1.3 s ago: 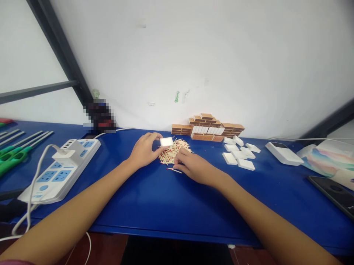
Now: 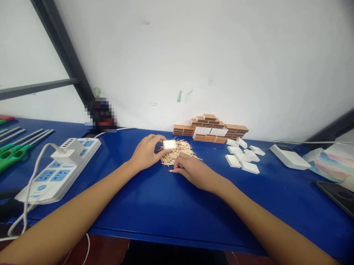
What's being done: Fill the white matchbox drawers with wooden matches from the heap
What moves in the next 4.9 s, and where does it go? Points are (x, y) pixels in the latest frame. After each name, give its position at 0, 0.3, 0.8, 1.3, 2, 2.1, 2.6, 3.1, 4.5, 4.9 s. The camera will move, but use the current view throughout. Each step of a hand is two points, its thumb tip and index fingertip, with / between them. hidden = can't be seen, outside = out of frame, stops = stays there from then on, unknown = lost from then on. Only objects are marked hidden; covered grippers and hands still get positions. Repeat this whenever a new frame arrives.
white matchbox drawer: (170, 144) (174, 149) (176, 153) (165, 137) (174, 149) (175, 152) (177, 152) (176, 152) (177, 153) (166, 140)
red-tipped wooden match: (175, 172) (177, 154) hidden hidden hidden hidden hidden hidden hidden hidden
left hand: (168, 151)/(167, 143) (173, 156)/(172, 146) (178, 159)/(176, 149) (165, 143)/(161, 136) (173, 154)/(170, 145) (176, 158)/(173, 147) (175, 158)/(174, 148) (175, 158)/(173, 147) (176, 159)/(174, 148) (165, 144)/(161, 137)
right hand: (175, 170)/(177, 172) (182, 152)/(183, 154) (182, 155)/(182, 156) (180, 164)/(181, 165) (186, 152)/(187, 154) (184, 153)/(185, 155) (187, 153)/(179, 149) (186, 145)/(185, 144) (183, 150)/(181, 151) (184, 156)/(186, 157)

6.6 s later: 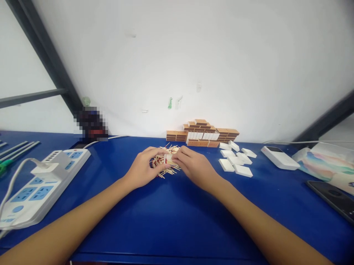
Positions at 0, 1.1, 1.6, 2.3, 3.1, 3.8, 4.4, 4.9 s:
white matchbox drawer: (171, 158) (161, 148) (169, 160) (170, 162) (169, 158) (162, 151) (163, 150) (170, 161)
red-tipped wooden match: hidden hidden hidden hidden hidden (166, 179) (165, 177) (171, 159)
left hand: (170, 166)/(169, 154) (161, 154)/(157, 146) (170, 167)/(168, 156) (171, 169)/(169, 157) (168, 164)/(165, 153) (161, 155)/(158, 148) (162, 156)/(159, 148) (171, 167)/(167, 156)
right hand: (175, 161)/(173, 162) (176, 164)/(177, 166) (175, 159)/(176, 160) (175, 161)/(176, 162) (177, 156)/(177, 158) (169, 175)/(169, 177) (165, 176)/(166, 178) (176, 156)/(176, 158)

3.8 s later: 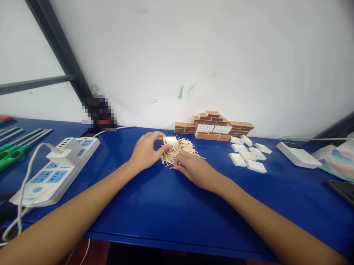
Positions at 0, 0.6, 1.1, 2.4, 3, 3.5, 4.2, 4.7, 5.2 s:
white matchbox drawer: (170, 141) (171, 141) (178, 151) (176, 146) (167, 135) (170, 140) (179, 149) (179, 151) (180, 153)
red-tipped wooden match: (173, 169) (172, 167) (179, 149) hidden hidden hidden hidden hidden hidden
left hand: (169, 145)/(166, 138) (170, 146)/(167, 138) (179, 157)/(175, 146) (176, 152)/(172, 142) (167, 139)/(161, 132) (170, 146)/(166, 138) (178, 155)/(175, 144) (182, 159)/(177, 147) (182, 161)/(179, 150)
right hand: (176, 165)/(176, 168) (173, 166)/(173, 168) (184, 147)/(184, 149) (188, 145)/(187, 147) (191, 150)/(191, 153) (186, 149)/(188, 151) (189, 144)/(190, 146) (185, 149)/(186, 150) (187, 152)/(185, 154)

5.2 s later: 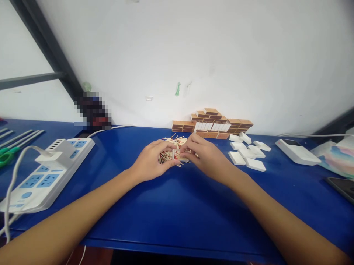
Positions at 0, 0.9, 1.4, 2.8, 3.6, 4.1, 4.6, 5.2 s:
white matchbox drawer: (178, 154) (177, 154) (179, 155) (167, 141) (167, 141) (167, 141) (171, 146) (177, 154)
small bunch of wooden matches: hidden hidden hidden hidden hidden (174, 155) (183, 145) (179, 152)
left hand: (180, 162)/(177, 150) (179, 161)/(175, 149) (179, 163)/(177, 150) (166, 145)/(162, 139) (166, 145)/(162, 139) (167, 145)/(163, 139) (172, 151)/(167, 142) (178, 160)/(176, 149)
right hand: (185, 153)/(184, 155) (185, 153)/(188, 156) (185, 154)/(185, 155) (175, 155)/(176, 157) (173, 156)/(174, 155) (176, 156)/(177, 156) (184, 146)/(185, 147) (178, 153)/(179, 153)

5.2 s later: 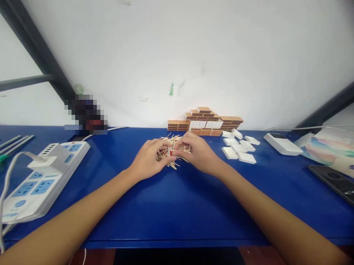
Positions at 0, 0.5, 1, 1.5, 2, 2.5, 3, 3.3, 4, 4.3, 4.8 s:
small bunch of wooden matches: (176, 149) (175, 148) (174, 141) (175, 149) hidden hidden hidden hidden hidden hidden hidden
right hand: (175, 151)/(176, 151) (174, 150)/(175, 149) (178, 142)/(176, 140) (176, 150)/(177, 151) (177, 150)/(180, 152) (180, 152)/(184, 152) (179, 153)/(181, 154) (177, 153)/(178, 151) (180, 151)/(181, 153) stops

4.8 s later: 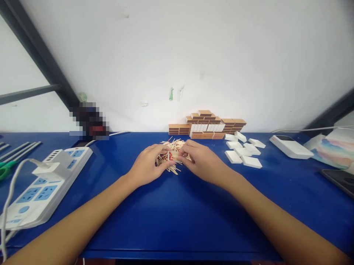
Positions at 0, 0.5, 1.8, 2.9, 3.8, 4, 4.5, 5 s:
white matchbox drawer: (174, 156) (174, 157) (174, 157) (163, 143) (167, 147) (170, 150) (173, 150) (167, 148)
red-tipped wooden match: hidden hidden hidden hidden (181, 151) (176, 142) (175, 146) hidden
left hand: (175, 163)/(171, 152) (175, 164)/(172, 152) (174, 164)/(171, 152) (161, 146)/(157, 141) (166, 151)/(162, 144) (170, 155)/(166, 146) (173, 158)/(168, 147) (167, 152)/(162, 145)
right hand: (180, 158)/(183, 160) (180, 159)/(184, 161) (181, 158)/(184, 161) (178, 160)/(181, 157) (184, 151)/(185, 151) (185, 145)/(180, 143) (179, 148)/(179, 148) (184, 163)/(189, 165)

